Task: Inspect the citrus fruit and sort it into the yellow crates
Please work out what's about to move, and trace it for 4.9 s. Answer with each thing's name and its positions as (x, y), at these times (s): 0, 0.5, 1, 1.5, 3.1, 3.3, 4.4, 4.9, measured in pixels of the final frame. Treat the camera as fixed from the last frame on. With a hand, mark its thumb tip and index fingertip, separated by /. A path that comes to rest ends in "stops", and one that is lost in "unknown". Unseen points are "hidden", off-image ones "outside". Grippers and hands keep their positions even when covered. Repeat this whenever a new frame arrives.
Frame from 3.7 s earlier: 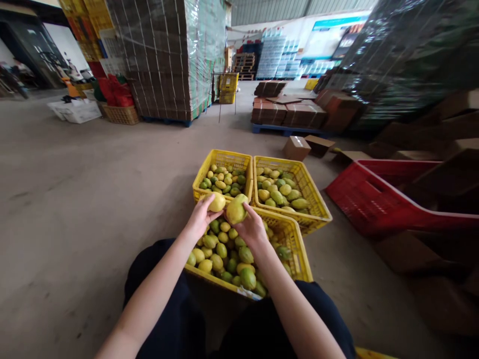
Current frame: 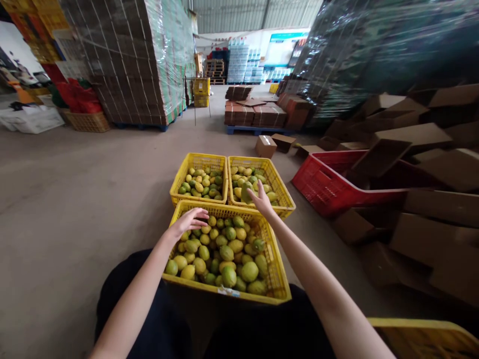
green lemon: (239, 221) (239, 221) (234, 219) (193, 200) (184, 204) (184, 204) hidden hidden
left hand: (204, 209)/(207, 214) (205, 213)/(207, 218) (194, 208)/(196, 212) (187, 205)/(195, 206) (186, 202)/(190, 199) (186, 202)/(191, 199) unknown

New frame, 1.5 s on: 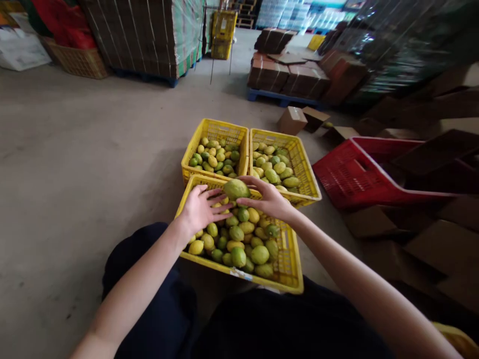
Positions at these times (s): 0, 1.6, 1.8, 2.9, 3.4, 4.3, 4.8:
green lemon: (236, 189) (217, 191) (218, 191) hidden hidden (246, 239) (278, 239)
large blemished yellow lemon: (237, 233) (237, 233) (233, 234) (243, 237) (258, 238) (313, 239) (294, 236)
left hand: (209, 186)/(221, 188) (208, 181)/(214, 178) (209, 181)/(215, 179) unknown
right hand: (236, 202)/(234, 183) (241, 226)/(250, 222) (239, 225)/(248, 223) (233, 239)/(242, 223) (242, 236)/(253, 220) (318, 207)/(290, 206) (288, 221)/(272, 208)

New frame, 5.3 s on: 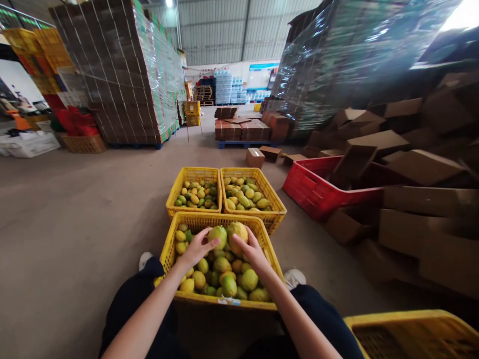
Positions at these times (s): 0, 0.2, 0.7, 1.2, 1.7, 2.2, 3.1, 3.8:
green lemon: (217, 237) (214, 222) (216, 223) (216, 229) (214, 233) (214, 230) (214, 222) (209, 222)
large blemished yellow lemon: (237, 236) (236, 227) (236, 223) (235, 232) (233, 237) (231, 237) (233, 222) (226, 226)
left hand: (221, 240)/(218, 231) (219, 227)/(214, 218) (221, 231)/(215, 215) (211, 218)/(223, 233) (206, 224)/(222, 242) unknown
right hand: (232, 234)/(234, 227) (228, 227)/(234, 219) (226, 230)/(235, 215) (235, 220)/(230, 225) (234, 227)/(227, 233) (234, 228)/(224, 236) (225, 229)/(239, 220) (227, 225)/(232, 222)

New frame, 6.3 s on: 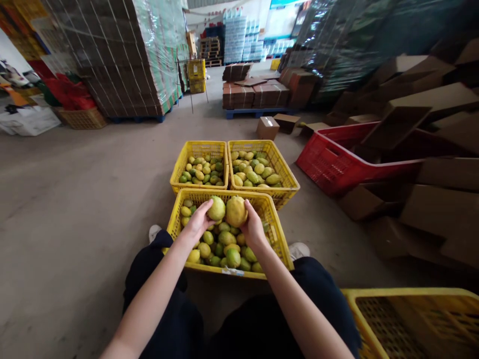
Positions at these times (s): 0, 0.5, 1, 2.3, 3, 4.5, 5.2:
green lemon: (216, 208) (212, 213) (213, 214) (202, 236) (208, 219) (207, 210) (211, 204)
large blemished yellow lemon: (237, 211) (232, 219) hidden (241, 238) (240, 219) (240, 214) (240, 207)
left hand: (215, 198)/(216, 201) (214, 199)/(214, 202) (208, 202)/(216, 205) (210, 217)/(206, 240) (206, 202)/(211, 210) (202, 203)/(214, 201) (203, 196)/(211, 192)
right hand: (244, 199)/(238, 203) (234, 203)/(231, 208) unknown

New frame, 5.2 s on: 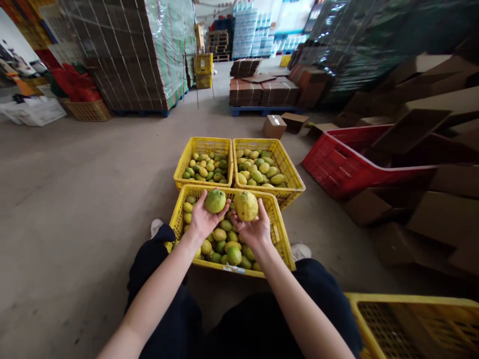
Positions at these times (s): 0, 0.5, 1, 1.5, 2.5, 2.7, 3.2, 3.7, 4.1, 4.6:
green lemon: (216, 201) (210, 208) (214, 212) (214, 212) (210, 231) (211, 226) (210, 208) (211, 205) (232, 269) hidden
large blemished yellow lemon: (245, 205) (248, 211) (246, 219) (245, 217) (249, 238) (247, 234) (236, 212) (244, 208) (272, 205) (274, 207)
left hand: (208, 192)/(216, 189) (208, 197)/(212, 196) (213, 203)/(217, 200) (211, 202)/(216, 199) (211, 199)/(207, 215) (211, 198)/(210, 210) (204, 198)/(212, 198) (205, 198)/(215, 196) (240, 256)/(243, 259) (187, 186)/(192, 187)
right hand: (255, 198)/(244, 198) (255, 202)/(246, 200) (251, 204)/(243, 202) (250, 207)/(241, 202) (258, 198)/(249, 221) (251, 198)/(246, 216) (242, 204)/(237, 201) (252, 201)/(241, 197) (282, 202)/(267, 198) (285, 206)/(271, 201)

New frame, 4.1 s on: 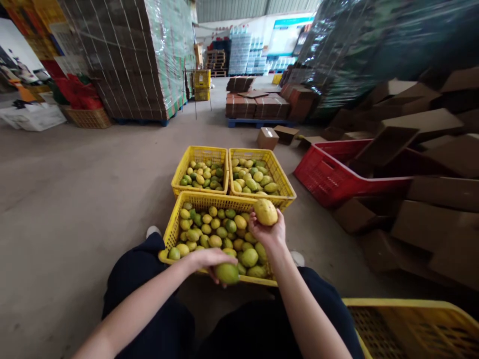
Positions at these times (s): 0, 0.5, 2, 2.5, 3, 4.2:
large blemished yellow lemon: (266, 212) (267, 214) (273, 191) stops
round pale green lemon: hidden hidden hidden (221, 232) (220, 228) (183, 205)
left hand: (235, 260)/(237, 263) (184, 192)/(189, 193) (199, 239)/(195, 236) (223, 247)/(211, 236) (222, 218)/(220, 224) (175, 194)/(185, 193)
right hand: (273, 208)/(260, 204) (276, 212)/(263, 207) (250, 214)/(248, 210) (271, 213)/(272, 209) (279, 219)/(282, 216) (233, 224)/(236, 221)

